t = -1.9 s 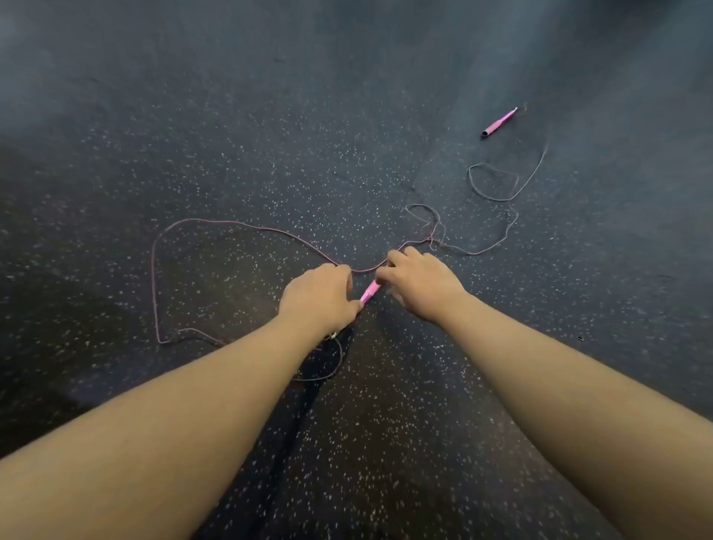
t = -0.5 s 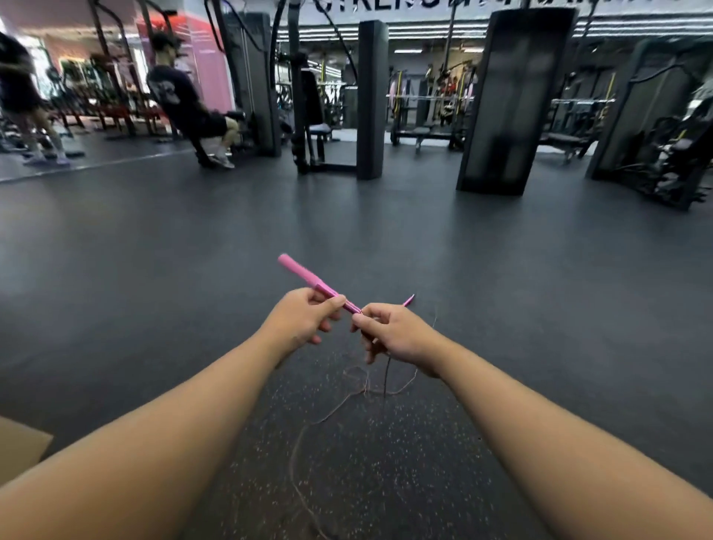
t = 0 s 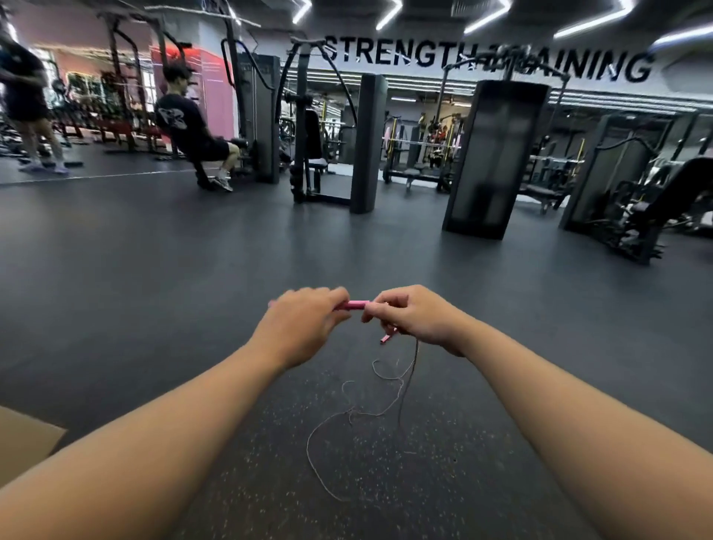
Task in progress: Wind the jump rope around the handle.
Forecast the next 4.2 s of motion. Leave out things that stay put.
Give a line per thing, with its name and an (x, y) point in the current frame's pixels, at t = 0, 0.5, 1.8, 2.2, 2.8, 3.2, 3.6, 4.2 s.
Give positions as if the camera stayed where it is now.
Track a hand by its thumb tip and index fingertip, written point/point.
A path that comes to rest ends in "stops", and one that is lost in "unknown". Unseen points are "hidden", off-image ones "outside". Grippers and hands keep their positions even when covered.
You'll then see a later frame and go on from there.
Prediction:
pink-handled jump rope: (348, 305) (357, 304) (335, 346) (361, 359) (356, 363) (349, 371) (347, 371) (336, 348)
left hand: (347, 309)/(339, 306) (368, 300)/(352, 329) (350, 302)/(373, 320) (389, 321)/(395, 344) (395, 325)/(406, 345) (393, 330)/(406, 352) (393, 323)/(400, 356) (362, 301)/(378, 301)
right hand: (370, 292)/(367, 313) (399, 299)/(392, 325) (369, 377)/(367, 384) (391, 321)/(403, 329) (401, 321)/(403, 342) (400, 314)/(403, 337) (406, 310)/(412, 325) (368, 374)/(359, 382)

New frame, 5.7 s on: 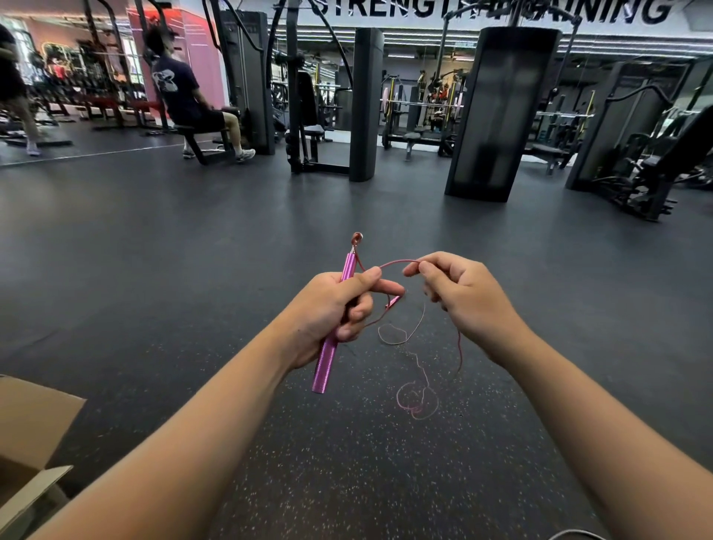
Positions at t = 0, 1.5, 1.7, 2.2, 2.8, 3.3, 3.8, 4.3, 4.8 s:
pink-handled jump rope: (336, 316) (328, 323) (330, 322) (339, 324) (336, 321) (322, 288) (345, 332) (341, 335) (339, 334)
left hand: (378, 270)/(399, 294) (377, 274)/(381, 307) (378, 281)/(394, 302) (382, 276)/(403, 293) (376, 261)/(384, 299) (340, 238)/(352, 228) (378, 279)/(386, 316) (383, 297)/(400, 308) (380, 287)/(401, 305)
right hand: (426, 264)/(409, 276) (383, 272)/(398, 283) (394, 261)/(395, 277) (425, 257)/(403, 258) (421, 263)/(409, 255) (358, 334)/(335, 323) (379, 293)/(396, 297) (390, 279)/(397, 294) (407, 262)/(393, 265)

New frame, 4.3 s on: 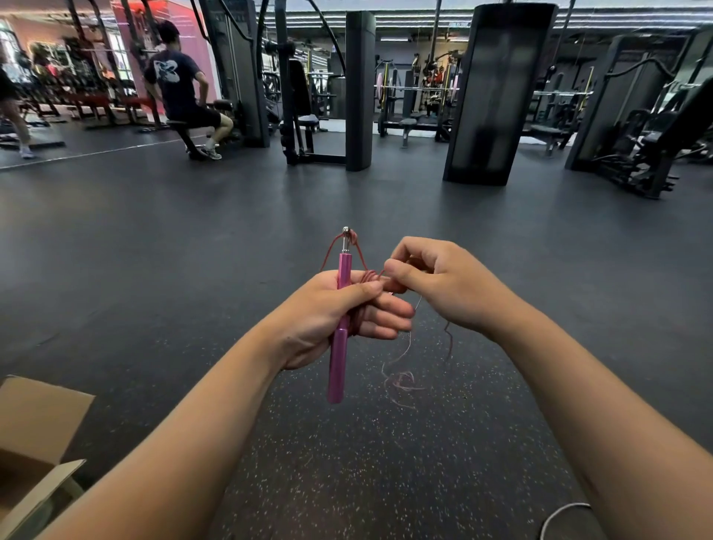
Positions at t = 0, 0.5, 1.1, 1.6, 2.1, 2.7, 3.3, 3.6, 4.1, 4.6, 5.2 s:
pink-handled jump rope: (341, 323) (339, 322) (342, 321) (333, 291) (349, 325) (331, 312) (334, 313) (319, 291) (340, 316) (327, 319) (326, 314)
left hand: (381, 284)/(399, 294) (378, 274)/(399, 290) (384, 256)/(394, 289) (344, 237)/(360, 227) (390, 269)/(396, 306) (365, 255)/(391, 285) (365, 245)/(381, 273) (331, 234)/(354, 229) (379, 269)/(377, 307) (372, 269)/(385, 294) (374, 256)/(388, 296)
right hand: (388, 265)/(395, 280) (404, 248)/(391, 252) (414, 237)/(426, 238) (363, 330)/(336, 323) (389, 266)/(403, 268) (406, 249)/(414, 276) (407, 257)/(416, 268) (361, 321)/(336, 311) (378, 292)/(395, 295) (388, 268)/(397, 279) (400, 261)/(409, 265)

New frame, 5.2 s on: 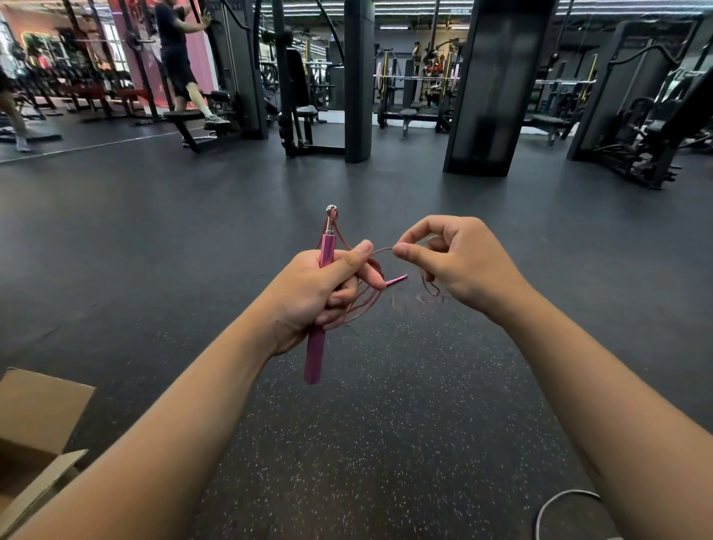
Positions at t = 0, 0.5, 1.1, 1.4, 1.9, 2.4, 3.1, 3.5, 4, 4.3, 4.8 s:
pink-handled jump rope: (322, 303) (328, 308) (321, 310) (316, 313) (300, 272) (314, 306) (332, 318) (320, 308) (324, 308) (318, 307) (324, 301)
left hand: (369, 245)/(383, 285) (374, 251)/(390, 286) (370, 243)/(372, 282) (363, 241)/(367, 275) (301, 206)/(339, 204) (351, 260)/(365, 279) (383, 271)/(390, 307) (366, 256)/(379, 286) (369, 256)/(380, 284) (365, 254)/(373, 282) (349, 225)/(368, 248)
right hand: (396, 249)/(405, 254) (393, 247)/(395, 256) (390, 252)/(384, 241) (405, 235)/(401, 223) (345, 307)/(314, 279) (375, 270)/(366, 270) (399, 240)/(406, 243) (395, 278)/(394, 273) (394, 244)/(390, 254) (393, 249)/(407, 252) (386, 256)/(380, 262)

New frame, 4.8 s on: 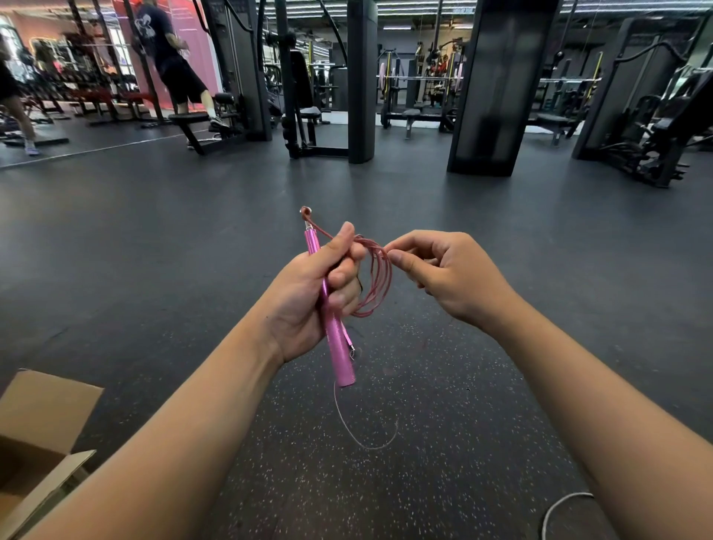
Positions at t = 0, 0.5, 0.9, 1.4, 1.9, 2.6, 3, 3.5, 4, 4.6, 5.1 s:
pink-handled jump rope: (329, 303) (332, 277) (334, 318) (339, 316) (328, 312) (327, 304) (328, 305) (309, 267) (331, 306) (330, 300) (326, 295)
left hand: (354, 226)/(372, 250) (341, 226)/(348, 217) (377, 272)/(380, 306) (389, 277)/(393, 303) (380, 266)/(386, 299) (367, 245)/(385, 271) (373, 232)/(389, 267) (320, 207)/(338, 198) (390, 267)/(385, 300) (385, 249)/(398, 279) (371, 237)/(388, 270)
right hand: (391, 257)/(385, 263) (363, 303)/(344, 312) (405, 261)/(425, 257) (404, 256)/(409, 252) (400, 252)/(401, 253) (401, 251)/(404, 251) (410, 234)/(425, 247) (355, 303)/(333, 310) (390, 273)/(402, 262) (402, 245)/(403, 243) (391, 254)/(380, 248)

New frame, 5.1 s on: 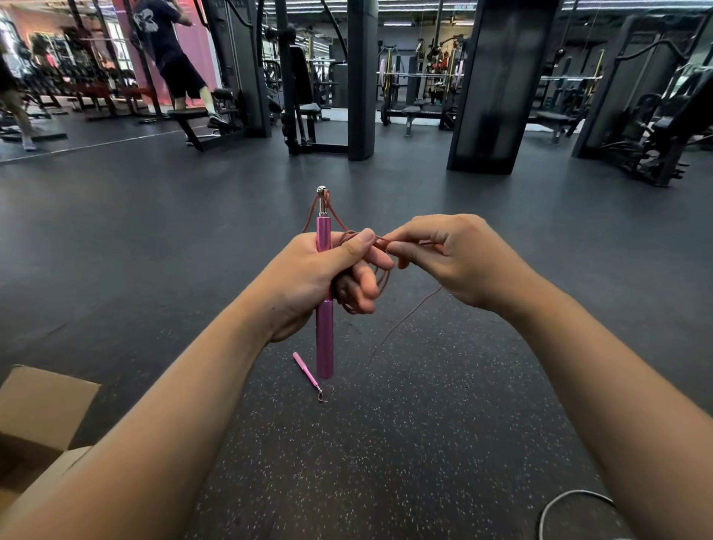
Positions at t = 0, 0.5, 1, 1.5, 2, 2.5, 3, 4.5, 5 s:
pink-handled jump rope: (324, 292) (328, 299) (318, 287) (310, 263) (316, 299) (323, 291) (326, 284) (335, 285) (333, 292)
left hand: (369, 233)/(387, 267) (387, 241)/(395, 282) (367, 206)/(383, 234) (348, 224)/(363, 230) (385, 261)/(372, 295) (371, 225)/(389, 257) (372, 200)/(395, 223) (390, 228)/(398, 263) (392, 229)/(392, 273)
right hand: (390, 251)/(379, 245) (398, 242)/(402, 237) (406, 227)/(407, 235) (370, 276)/(362, 289) (389, 245)/(398, 246) (405, 219)/(413, 226) (407, 210)/(415, 230) (401, 243)/(410, 235) (402, 234)/(424, 249)

